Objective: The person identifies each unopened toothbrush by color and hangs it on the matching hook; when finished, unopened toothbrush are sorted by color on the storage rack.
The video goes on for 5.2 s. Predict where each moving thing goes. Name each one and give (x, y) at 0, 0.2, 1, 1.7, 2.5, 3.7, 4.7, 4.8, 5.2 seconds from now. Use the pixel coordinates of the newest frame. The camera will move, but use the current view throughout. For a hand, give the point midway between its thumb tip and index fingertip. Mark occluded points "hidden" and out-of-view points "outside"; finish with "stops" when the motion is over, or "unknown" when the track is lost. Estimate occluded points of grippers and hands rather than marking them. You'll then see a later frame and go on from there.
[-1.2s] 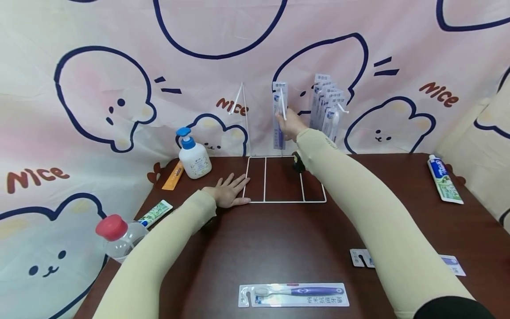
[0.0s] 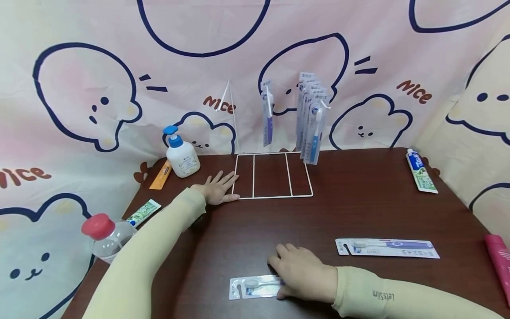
packaged purple toothbrush: (279, 285) (280, 285) (281, 209) (280, 157) (272, 129) (269, 120) stops
right hand: (270, 281) (273, 284) (283, 226) (270, 155) (265, 128) (272, 169) (376, 247) (376, 247) (373, 250)

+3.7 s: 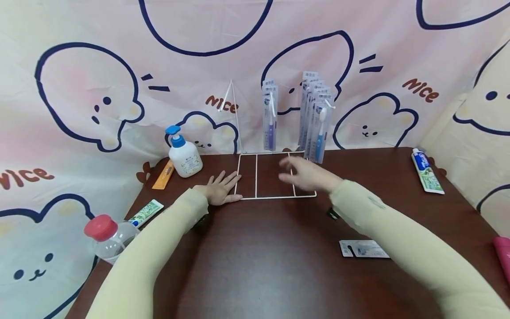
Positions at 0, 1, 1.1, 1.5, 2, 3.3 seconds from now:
packaged purple toothbrush: (387, 250) (391, 248) (392, 249) (387, 250) (337, 203) (275, 140)
right hand: (275, 169) (381, 249) (381, 249) (378, 252) (326, 207) (267, 138)

